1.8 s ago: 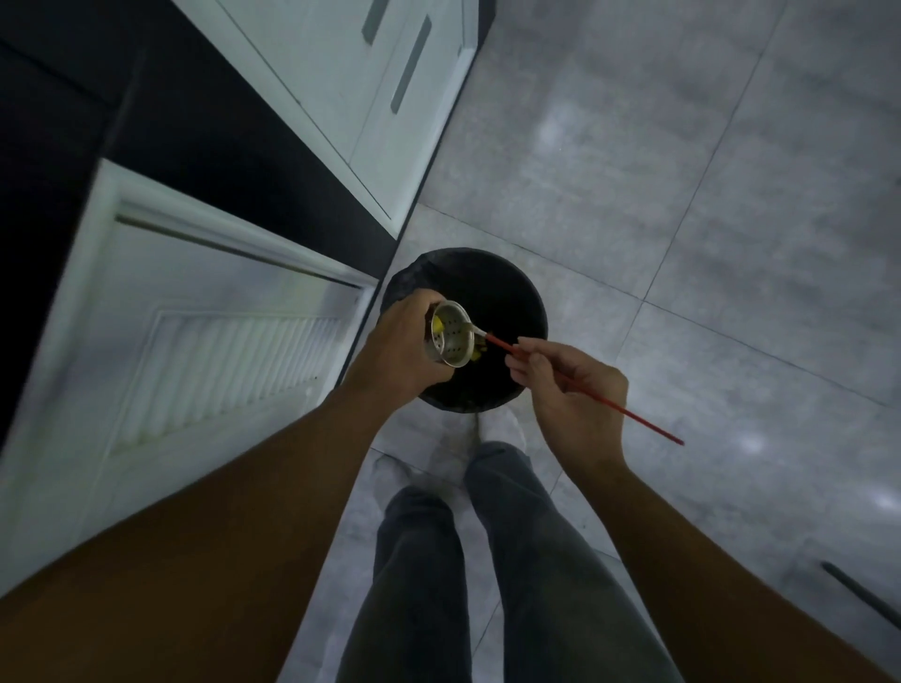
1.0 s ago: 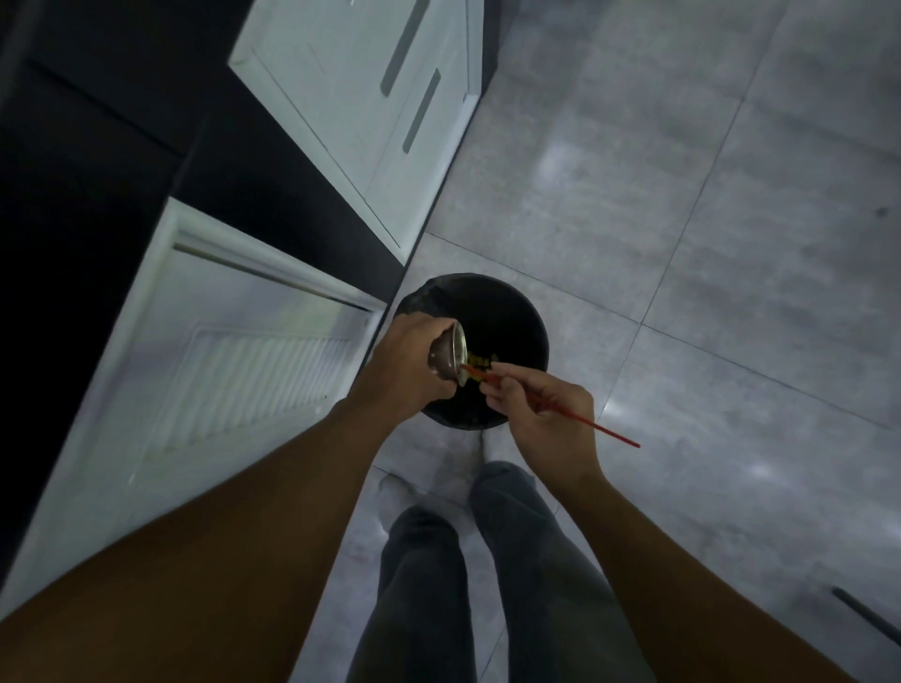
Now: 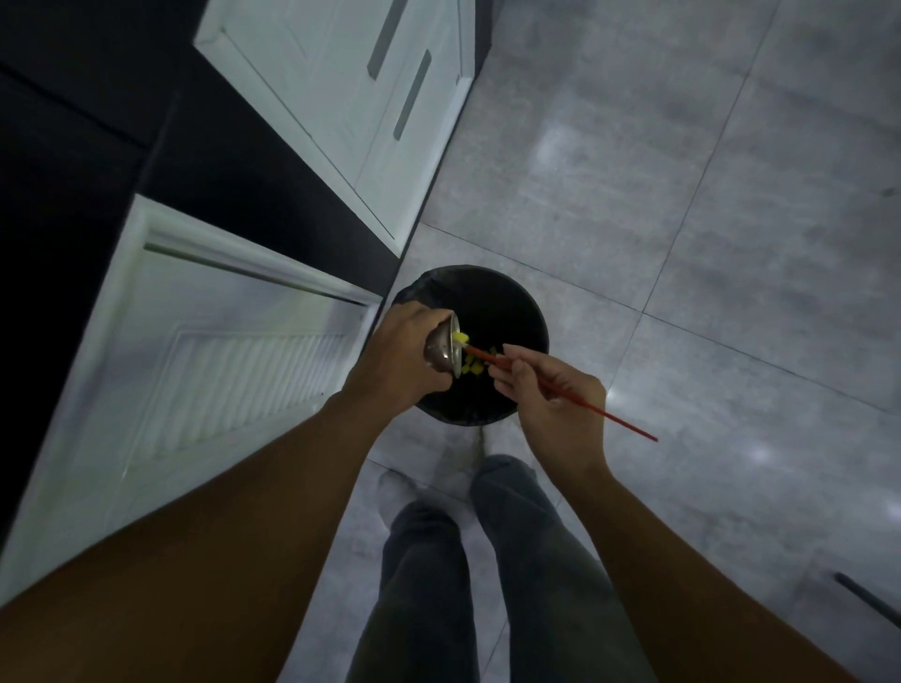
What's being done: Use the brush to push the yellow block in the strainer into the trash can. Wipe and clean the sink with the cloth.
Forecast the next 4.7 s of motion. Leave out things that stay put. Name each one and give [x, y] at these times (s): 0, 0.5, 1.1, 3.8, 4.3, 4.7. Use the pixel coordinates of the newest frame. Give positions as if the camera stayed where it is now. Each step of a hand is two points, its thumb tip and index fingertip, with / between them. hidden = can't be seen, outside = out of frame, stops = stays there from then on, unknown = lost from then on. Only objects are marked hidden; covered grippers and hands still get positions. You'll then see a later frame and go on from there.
red-handled paintbrush: [559, 391] [554, 396] [619, 346] outside outside outside
metal sink strainer cup: [445, 345] [447, 347] [367, 361] outside stops
left hand: [451, 380]/[443, 312] [457, 383]/[442, 318] [411, 417]/[347, 309] outside outside outside
right hand: [520, 366]/[513, 348] [515, 372]/[505, 354] [547, 315]/[527, 292] outside outside outside

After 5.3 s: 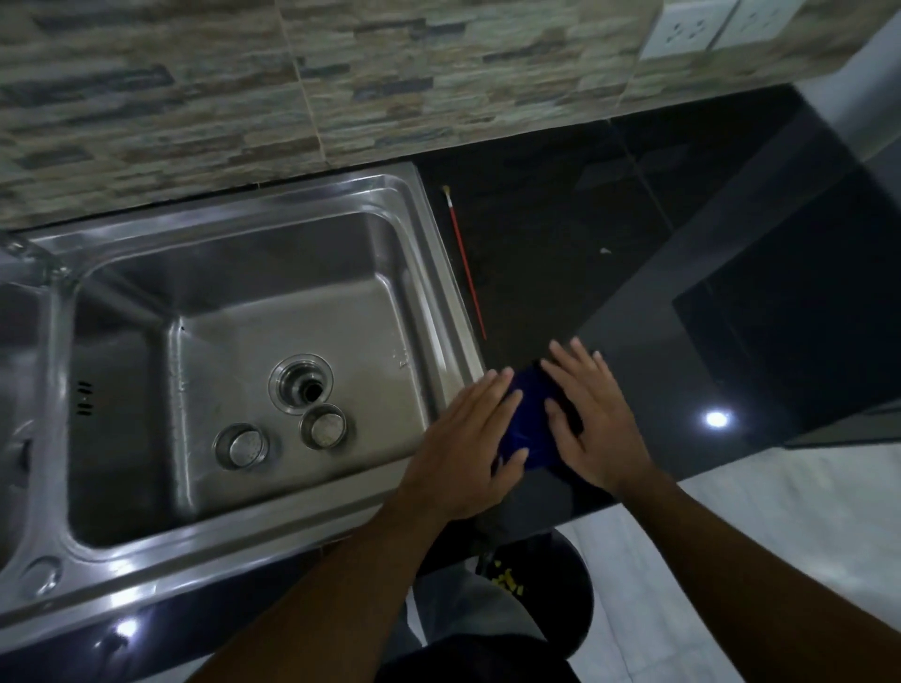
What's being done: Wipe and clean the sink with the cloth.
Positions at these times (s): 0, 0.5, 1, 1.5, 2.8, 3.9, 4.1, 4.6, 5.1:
blue cloth: [535, 418] [560, 396] [491, 393] [126, 444] outside outside outside outside outside
left hand: [523, 446]/[512, 388] [511, 416]/[519, 373] [404, 413]/[392, 369] [0, 531]/[2, 493] outside outside outside outside outside
right hand: [553, 400]/[549, 360] [543, 428]/[545, 377] [515, 416]/[488, 362] [203, 453]/[156, 404] [35, 438]/outside outside outside outside outside

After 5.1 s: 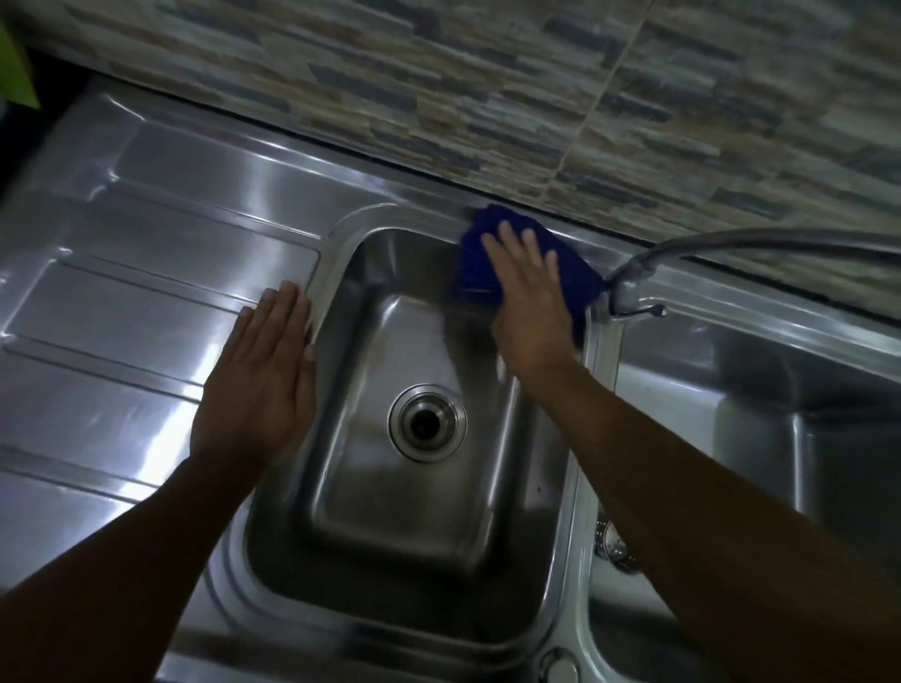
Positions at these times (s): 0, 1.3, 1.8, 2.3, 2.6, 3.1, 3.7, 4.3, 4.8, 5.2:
blue cloth: [521, 265] [257, 406] [290, 347] [335, 652] [459, 659] [479, 658] [543, 560] [426, 453] [361, 395] [388, 423]
left hand: [309, 351]/[300, 303] [157, 456]/[140, 397] [152, 457]/[140, 398] [169, 486]/[153, 424] [200, 520]/[177, 454] [202, 524]/[181, 453] [216, 498]/[200, 446] [261, 398]/[251, 340] [264, 392]/[253, 335] [303, 336]/[288, 281]
right hand: [517, 309]/[497, 230] [269, 455]/[256, 398] [312, 392]/[273, 345] [382, 680]/[332, 655] outside/[420, 665] outside/[455, 672] [543, 650]/[482, 604] [349, 549]/[316, 504] [391, 417]/[366, 380] [372, 447]/[352, 402]

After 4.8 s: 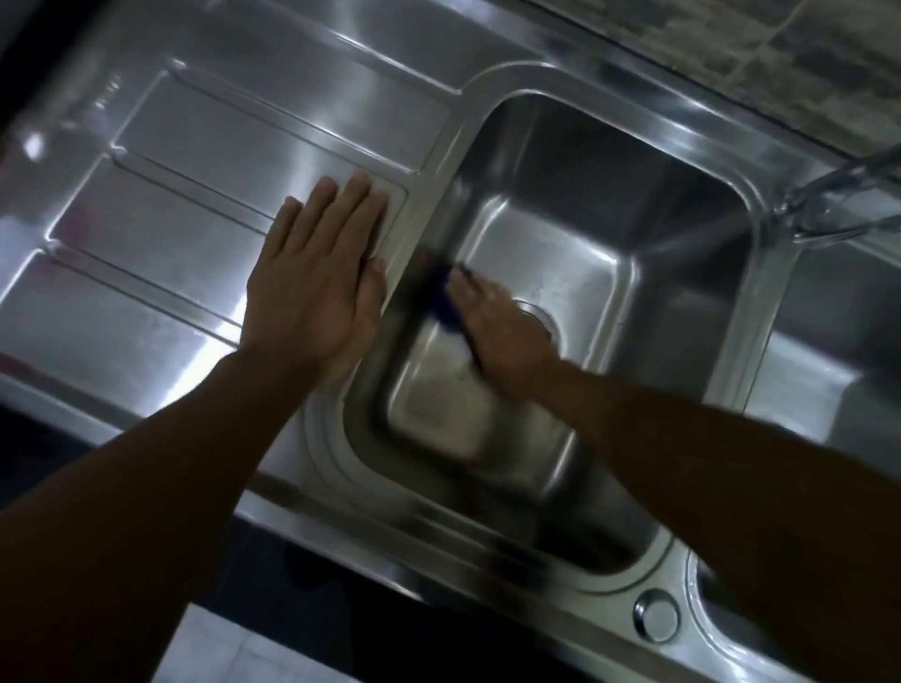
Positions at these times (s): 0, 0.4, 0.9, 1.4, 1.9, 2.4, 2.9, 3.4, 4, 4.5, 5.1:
blue cloth: [450, 299] [475, 334] [582, 300] [497, 251] [583, 329] [567, 286] [505, 420] [581, 349] [481, 368] [495, 272] [582, 414]
left hand: [378, 253]/[371, 188] [426, 198]/[416, 131] [428, 194]/[420, 131] [430, 196]/[422, 130] [430, 196]/[420, 131] [429, 197]/[421, 131] [427, 195]/[421, 129] [430, 196]/[422, 132] [427, 195]/[421, 129] [428, 195]/[424, 131] [429, 196]/[421, 138]
right hand: [477, 328]/[458, 283] [454, 355]/[441, 304] [569, 308]/[609, 274] [474, 266]/[481, 221] [575, 340]/[595, 308] [545, 305]/[583, 245] [469, 452]/[437, 421] [574, 373]/[565, 311] [456, 394]/[430, 351] [509, 314]/[510, 243] [527, 416]/[523, 396]

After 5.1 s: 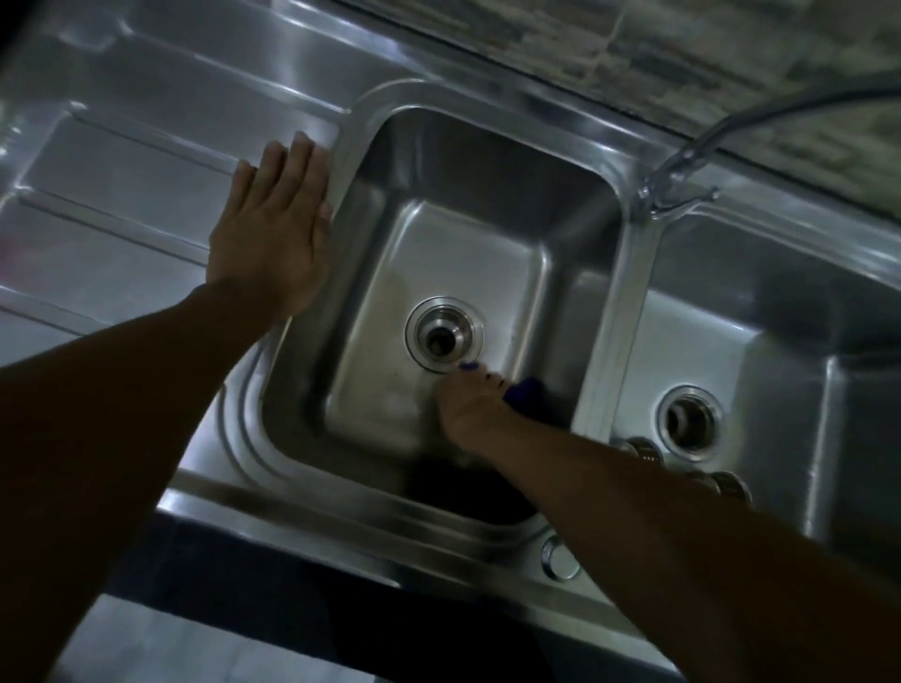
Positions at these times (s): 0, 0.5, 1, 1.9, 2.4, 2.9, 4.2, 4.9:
blue cloth: [510, 394] [471, 483] [718, 432] [584, 419] [748, 244] [781, 250] outside outside
left hand: [324, 208]/[314, 156] [386, 358]/[363, 293] [578, 509]/[544, 444] [574, 520]/[543, 453] [648, 341]/[633, 275] [654, 306]/[651, 241] [674, 357]/[658, 275] [685, 385]/[685, 315]
right hand: [459, 402]/[457, 384] [494, 484]/[462, 460] [742, 447]/[722, 400] [591, 462]/[598, 399] [750, 280]/[772, 214] [767, 304]/[813, 217] [879, 313]/outside outside

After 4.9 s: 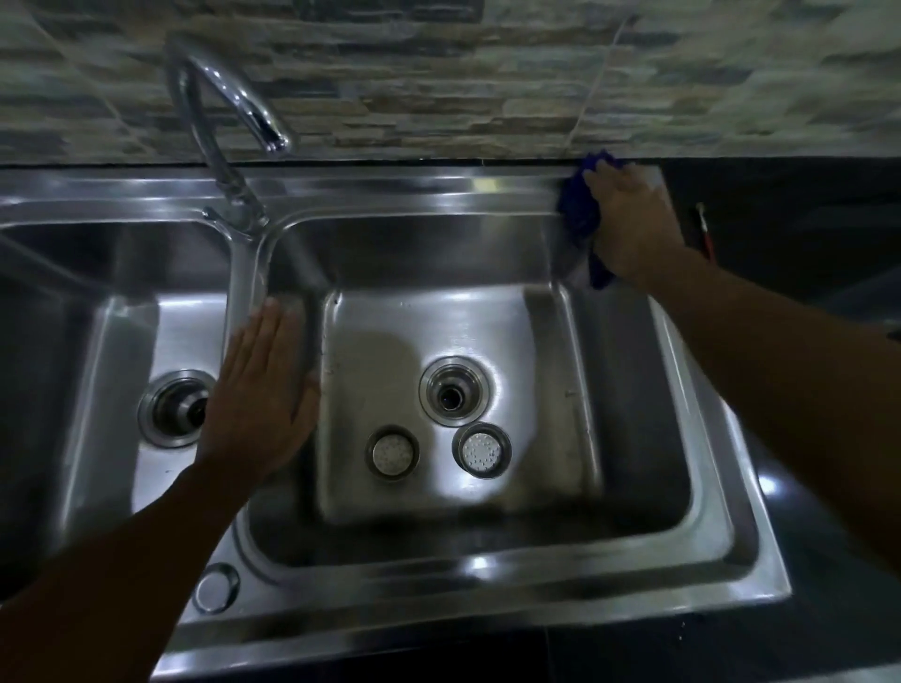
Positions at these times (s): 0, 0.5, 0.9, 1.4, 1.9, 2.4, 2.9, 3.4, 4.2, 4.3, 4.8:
blue cloth: [587, 208] [606, 216] [607, 222] [665, 413] [412, 575] [635, 550] [356, 574] [346, 364] [359, 344] [366, 384] [462, 317]
left hand: [314, 373]/[291, 313] [316, 392]/[293, 339] [312, 392]/[294, 340] [289, 447]/[278, 388] [247, 523]/[237, 460] [230, 540]/[230, 468] [215, 528]/[223, 464] [247, 337]/[236, 293] [271, 335]/[248, 277] stops
right hand: [597, 243]/[600, 170] [604, 265]/[626, 195] [609, 269]/[620, 197] [689, 450]/[666, 389] [422, 619]/[369, 558] [619, 569]/[586, 517] [359, 627]/[294, 573] [383, 378]/[341, 353] [347, 382]/[325, 345] [365, 412]/[332, 390] [457, 338]/[444, 303]

